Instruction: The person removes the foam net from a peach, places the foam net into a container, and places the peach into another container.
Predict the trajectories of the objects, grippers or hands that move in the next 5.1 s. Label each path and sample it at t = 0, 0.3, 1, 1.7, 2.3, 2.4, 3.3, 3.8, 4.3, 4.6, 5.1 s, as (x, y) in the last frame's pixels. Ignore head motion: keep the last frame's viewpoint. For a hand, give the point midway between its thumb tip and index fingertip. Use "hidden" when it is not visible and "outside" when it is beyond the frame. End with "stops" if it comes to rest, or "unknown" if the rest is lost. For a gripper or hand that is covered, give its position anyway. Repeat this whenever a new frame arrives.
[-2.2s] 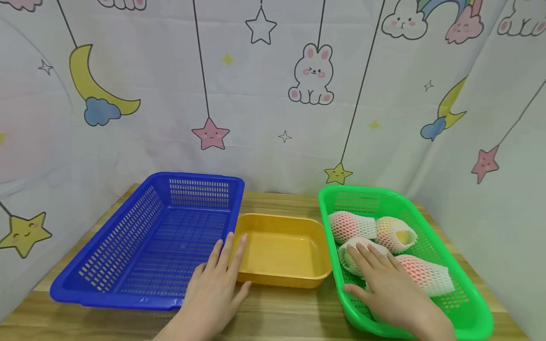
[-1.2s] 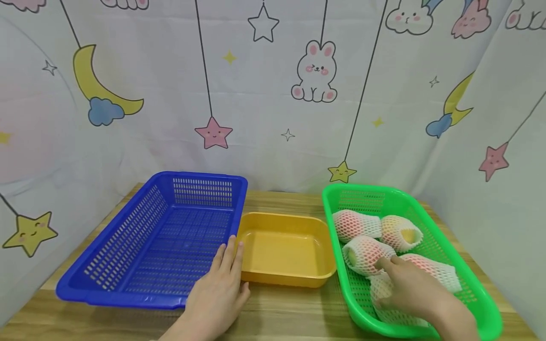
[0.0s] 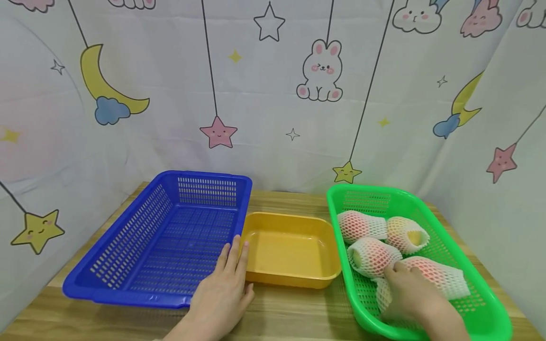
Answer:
yellow-pink peach: (398, 301) (397, 300) (396, 300) (397, 298) (398, 296) (398, 295) (396, 275) (385, 257) (373, 252) (366, 246) (358, 245)
white foam net: (395, 301) (394, 300) (393, 300) (393, 298) (394, 296) (394, 295) (393, 274) (382, 256) (371, 249) (366, 242) (358, 241)
right hand: (376, 293) (375, 294) (374, 292) (376, 291) (379, 290) (379, 289) (375, 274) (366, 252) (360, 241) (359, 236) (351, 233)

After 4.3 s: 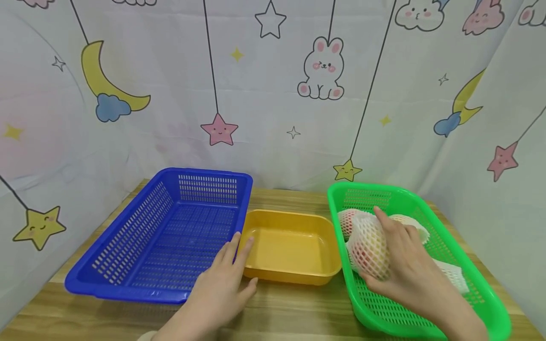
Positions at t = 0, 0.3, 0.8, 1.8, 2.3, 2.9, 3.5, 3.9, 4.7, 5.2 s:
yellow-pink peach: (373, 249) (366, 243) (358, 242) (338, 239) (330, 240) (317, 247) (315, 250) (311, 249) (305, 257) (302, 258)
white foam net: (371, 246) (366, 239) (358, 238) (339, 236) (331, 237) (318, 243) (317, 248) (316, 248) (311, 256) (314, 257)
left hand: (251, 255) (251, 253) (251, 250) (294, 270) (306, 276) (304, 267) (302, 270) (297, 264) (292, 262) (289, 261)
right hand: (360, 239) (360, 233) (352, 230) (336, 225) (327, 228) (312, 238) (323, 231) (319, 232) (320, 238) (327, 242)

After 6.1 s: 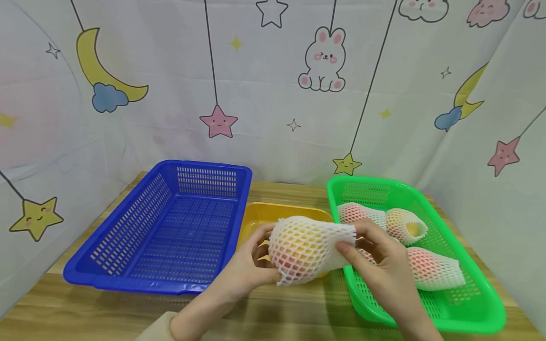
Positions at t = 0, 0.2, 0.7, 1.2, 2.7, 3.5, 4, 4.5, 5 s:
yellow-pink peach: (298, 248) (296, 247) (293, 243) (291, 242) (287, 241) (282, 237) (277, 233) (269, 225) (255, 211)
white foam net: (310, 248) (308, 247) (310, 244) (310, 243) (316, 241) (322, 236) (325, 233) (330, 226) (325, 215)
left hand: (282, 248) (279, 247) (276, 243) (277, 242) (276, 239) (274, 235) (270, 230) (262, 223) (247, 212)
right hand: (332, 241) (333, 240) (336, 239) (339, 238) (346, 234) (351, 232) (353, 229) (357, 227) (352, 221)

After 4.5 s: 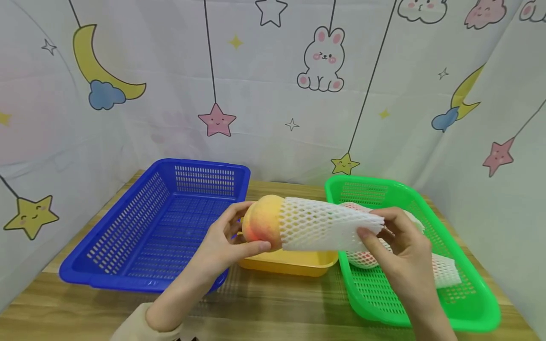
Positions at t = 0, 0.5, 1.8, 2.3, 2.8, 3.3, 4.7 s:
yellow-pink peach: (268, 224) (254, 210) (211, 216) (212, 211) (213, 203) (215, 208) (213, 225)
white foam net: (328, 225) (323, 214) (277, 212) (267, 218) (263, 223) (260, 228) (258, 235)
left hand: (261, 221) (245, 211) (205, 211) (208, 207) (210, 204) (215, 206) (215, 216)
right hand: (355, 226) (350, 220) (287, 222) (268, 235) (265, 239) (257, 241) (248, 247)

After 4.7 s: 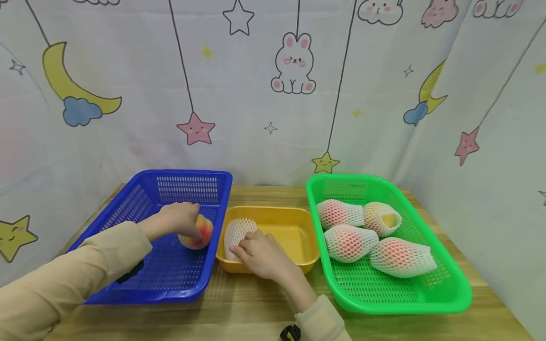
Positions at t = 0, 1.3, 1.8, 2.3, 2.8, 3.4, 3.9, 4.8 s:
yellow-pink peach: (195, 232) (197, 220) stops
left hand: (197, 223) (204, 210) (212, 213) (214, 227) (222, 238) (226, 245) (225, 250) (224, 249)
right hand: (231, 251) (235, 239) (234, 237) (233, 236) (231, 239) (234, 243) (239, 246) (273, 257)

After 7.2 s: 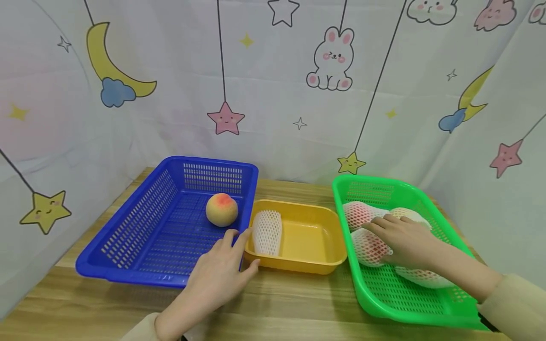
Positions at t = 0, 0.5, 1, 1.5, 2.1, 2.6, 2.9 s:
right hand: (364, 243) (356, 247) (353, 250) (355, 246) (362, 247) (362, 244) (362, 240)

